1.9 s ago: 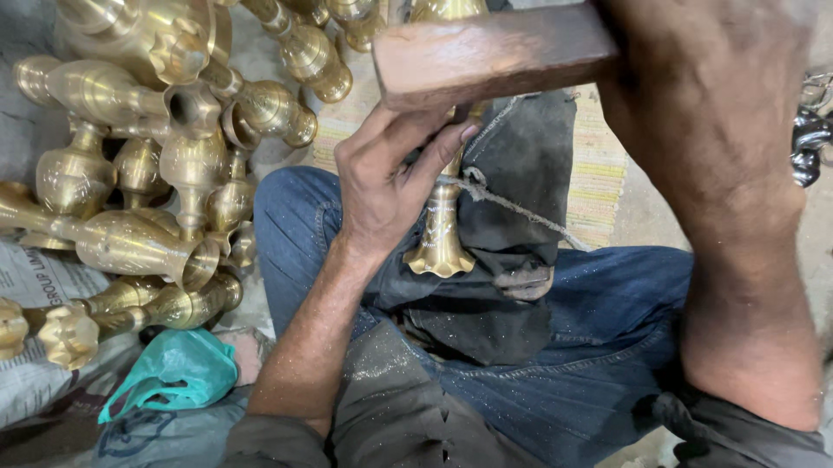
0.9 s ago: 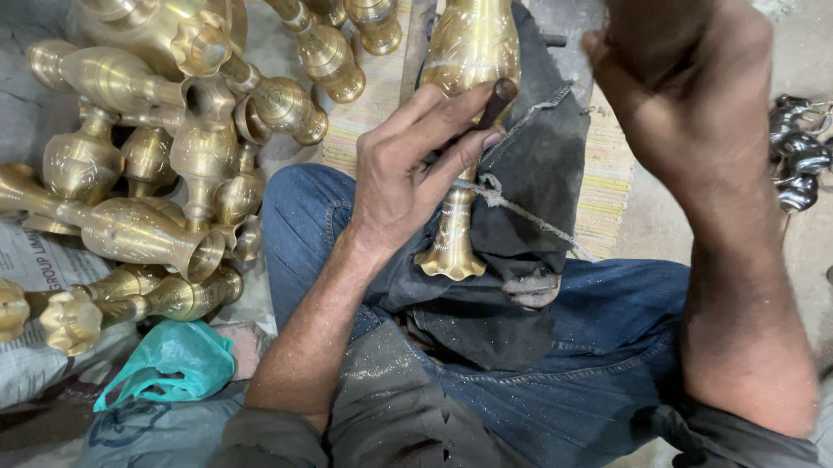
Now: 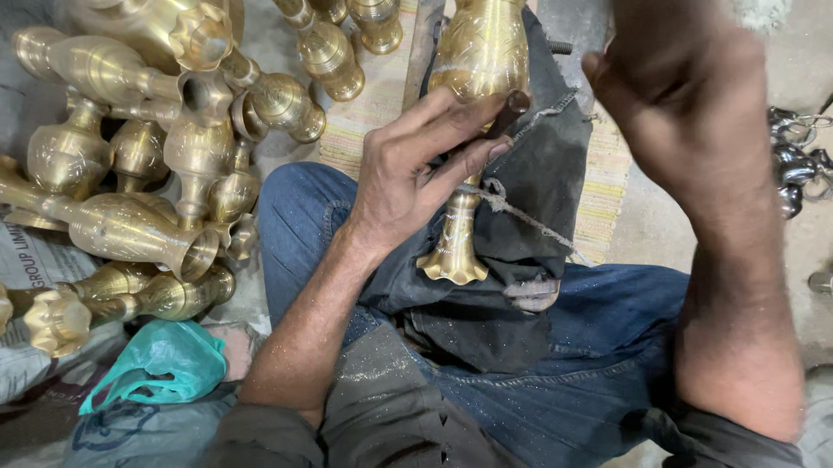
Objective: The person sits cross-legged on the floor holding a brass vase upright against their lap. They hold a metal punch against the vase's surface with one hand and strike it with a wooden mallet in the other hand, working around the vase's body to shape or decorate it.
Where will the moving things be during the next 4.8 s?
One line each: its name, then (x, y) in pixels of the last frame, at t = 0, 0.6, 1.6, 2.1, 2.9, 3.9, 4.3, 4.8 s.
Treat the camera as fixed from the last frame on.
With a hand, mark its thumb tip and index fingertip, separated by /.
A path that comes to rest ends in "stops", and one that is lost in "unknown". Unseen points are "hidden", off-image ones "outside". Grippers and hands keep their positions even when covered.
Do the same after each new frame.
wooden mallet: (661, 32) (591, 58) (680, 60) (592, 68) (625, 60) (722, 63) (656, 67) (717, 65)
left hand: (492, 158)/(490, 107) (494, 155)/(507, 121) (495, 154)/(510, 102) (496, 155)/(510, 114) (495, 146)/(511, 101) (492, 145)/(513, 100) (495, 150)/(519, 104) (482, 154)/(503, 116)
right hand: (596, 81)/(624, 71) (632, 98)/(654, 60) (625, 89)/(654, 98) (651, 101)/(664, 89) (634, 103)/(662, 89) (633, 96)/(650, 87) (635, 104)/(672, 57) (623, 98)/(663, 77)

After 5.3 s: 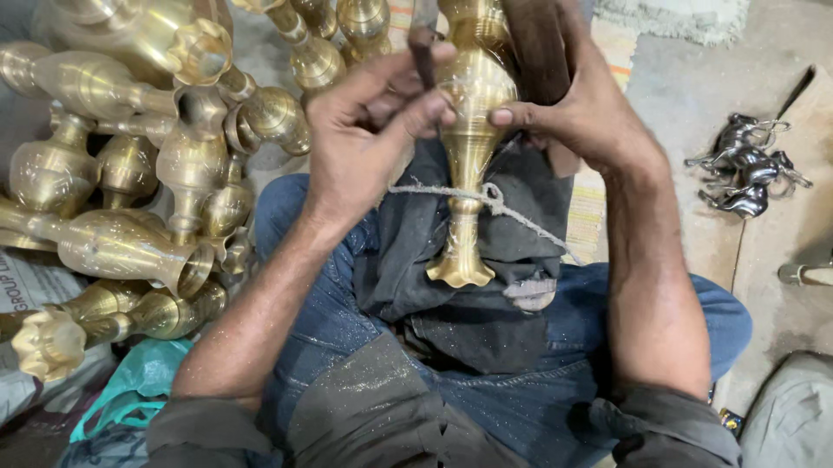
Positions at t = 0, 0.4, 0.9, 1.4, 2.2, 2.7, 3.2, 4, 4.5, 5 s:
wooden mallet: (540, 55) (591, 62) (678, 77) (581, 92) (736, 91) (602, 76) (620, 73) (688, 87) (683, 88) (712, 93)
metal punch: (424, 58) (523, 117) (527, 114) (512, 129) (524, 114) (525, 117) (528, 116) (528, 117) (515, 128) (521, 112)
brass vase with fluted rim: (472, 104) (495, 88) stops
left hand: (435, 96)/(437, 51) (505, 155)/(519, 101) (507, 156)/(524, 108) (505, 157)/(517, 120) (497, 152)/(515, 103) (504, 152)/(513, 108) (508, 151)/(521, 107) (502, 149)/(521, 107) (490, 151)/(509, 109) (495, 150)/(514, 102)
right hand: (494, 123)/outside (558, 89)/(610, 17) (634, 97)/(660, 80) (616, 97)/(635, 109) (666, 82)/(705, 72) (636, 98)/(651, 96) (645, 98)/(651, 93) (640, 93)/(652, 106) (633, 100)/(671, 90) (654, 107)/(684, 101)

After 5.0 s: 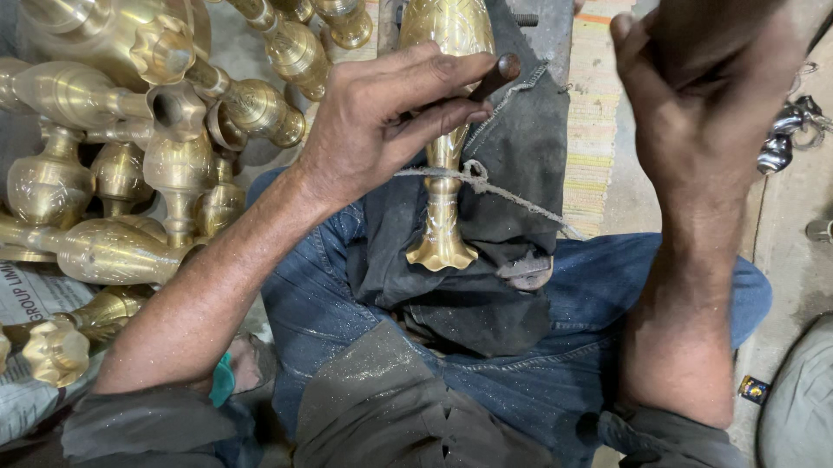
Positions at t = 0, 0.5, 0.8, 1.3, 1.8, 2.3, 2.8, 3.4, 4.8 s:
wooden mallet: (709, 36) (758, 42) (724, 41) (639, 27) (581, 34) (567, 41) (557, 58) (652, 38) (648, 44)
metal punch: (495, 79) (491, 79) (491, 81) (490, 83) (464, 76) (480, 99) (477, 108) (484, 96) (485, 96)
left hand: (472, 124)/(485, 69) (472, 119)/(480, 70) (470, 122)/(484, 67) (468, 124)/(482, 70) (455, 118)/(462, 73) (471, 145)/(469, 94) (473, 139)/(472, 101) (472, 139)/(476, 86) (469, 133)/(483, 81)
right hand: (646, 59)/(679, 49) (680, 22)/(715, 9) (683, 11)/outside (652, 53)/(668, 48) (645, 76)/(662, 40) (645, 75)/(657, 48) (595, 72)/(634, 77) (597, 70)/(615, 40) (585, 67)/(621, 81)

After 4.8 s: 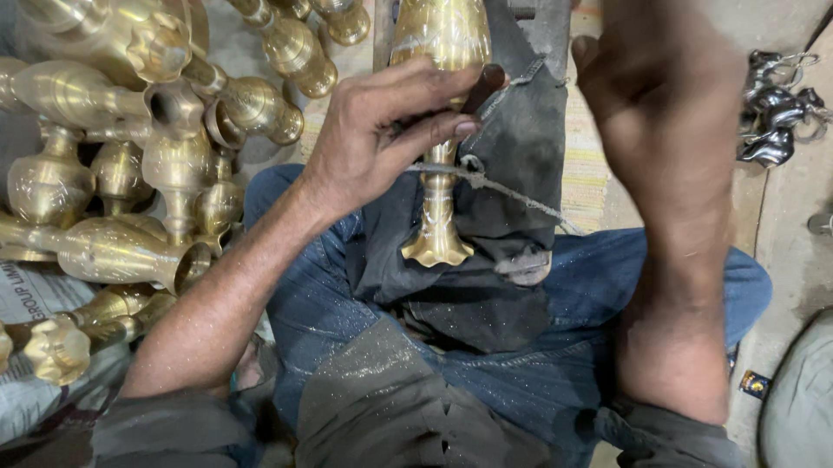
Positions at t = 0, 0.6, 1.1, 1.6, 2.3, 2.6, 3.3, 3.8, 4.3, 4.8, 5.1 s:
wooden mallet: (644, 36) (664, 39) (639, 32) (528, 64) (507, 16) (595, 24) (574, 35) (574, 35) (658, 30) (664, 35) (557, 47)
metal punch: (482, 91) (482, 93) (480, 92) (464, 111) (475, 86) (489, 78) (487, 87) (489, 86) (492, 80) (497, 80) (486, 91)
brass vase with fluted rim: (440, 60) (440, 60) (440, 60) (440, 60) (433, 52) (453, 48) stops
left hand: (465, 129)/(479, 76) (454, 136)/(467, 85) (462, 130)/(476, 74) (457, 133)/(468, 98) (463, 124)/(468, 70) (476, 126)/(485, 66) (471, 133)/(480, 81) (472, 129)/(479, 71) (473, 126)/(487, 69) (480, 123)/(494, 62) (481, 126)/(491, 85)
right hand: (581, 60)/(617, 75) (600, 65)/(619, 40) (583, 73)/(619, 72) (576, 76)/(604, 58) (477, 75)/outside (574, 65)/outside (606, 51)/(628, 29) (596, 48)/(624, 27) (601, 39)/(636, 22) (595, 37)/(627, 30) (607, 59)/(630, 43)

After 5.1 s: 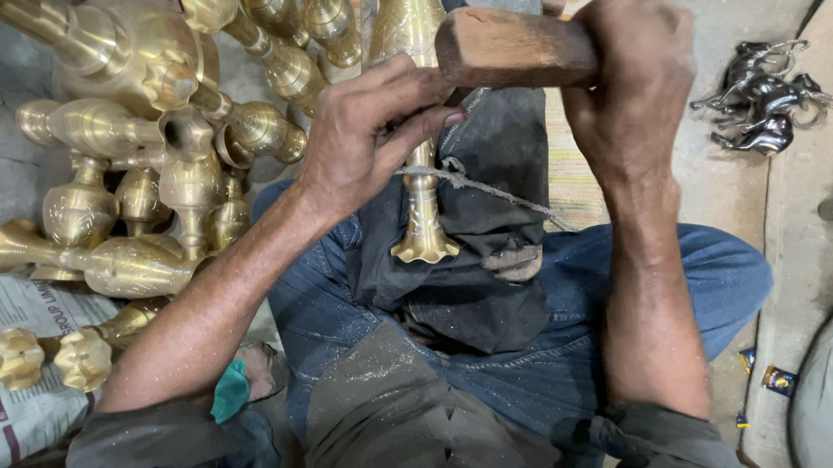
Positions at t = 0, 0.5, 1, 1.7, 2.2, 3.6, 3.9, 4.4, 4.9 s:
wooden mallet: (527, 52) (557, 40) (641, 35) (688, 35) (527, 95) (478, 54) (487, 61) (465, 71) (452, 57)
metal punch: (458, 96) (468, 89) (470, 91) (471, 101) hidden (420, 121) hidden hidden hidden
left hand: (456, 128)/(461, 90) (456, 125)/(460, 76) (455, 130)/(468, 80) (449, 136)/(467, 89) (452, 138)/(458, 114) (431, 133)/(412, 105) stops
right hand: (576, 60)/(595, 42) (582, 44)/(594, 34) (587, 53)/(612, 24) (592, 39)/(619, 4) (557, 45)/(579, 37) (584, 32)/outside (579, 35)/outside (562, 47)/(555, 24) (492, 39)/(516, 11)

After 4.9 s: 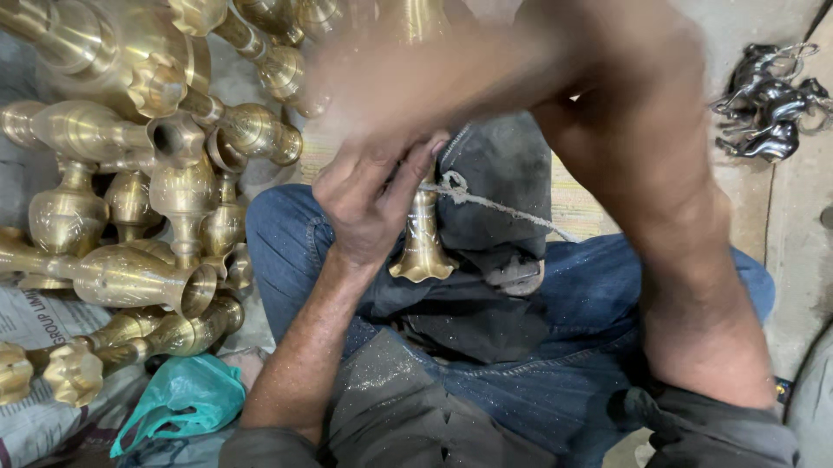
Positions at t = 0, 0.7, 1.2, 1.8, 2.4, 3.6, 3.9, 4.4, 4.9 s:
wooden mallet: (456, 75) (473, 38) (457, 81) (553, 38) (469, 66) (552, 36) (472, 67) (473, 64) (546, 36)
left hand: (435, 146)/(417, 123) (436, 144)/(418, 108) (436, 144)/(420, 119) (435, 147)/(421, 103) (436, 148)/(420, 116) (438, 146)/(423, 97) (433, 150)/(417, 114) (436, 148)/(423, 112) (435, 151)/(425, 102)
right hand: (498, 56)/(525, 30) (538, 40)/(533, 27) (557, 77)/(548, 40) (570, 74)/(553, 50) (559, 51)/(549, 14) (564, 65)/(556, 43) (564, 75)/(554, 35) (534, 58)/(540, 23) (548, 79)/(549, 25)

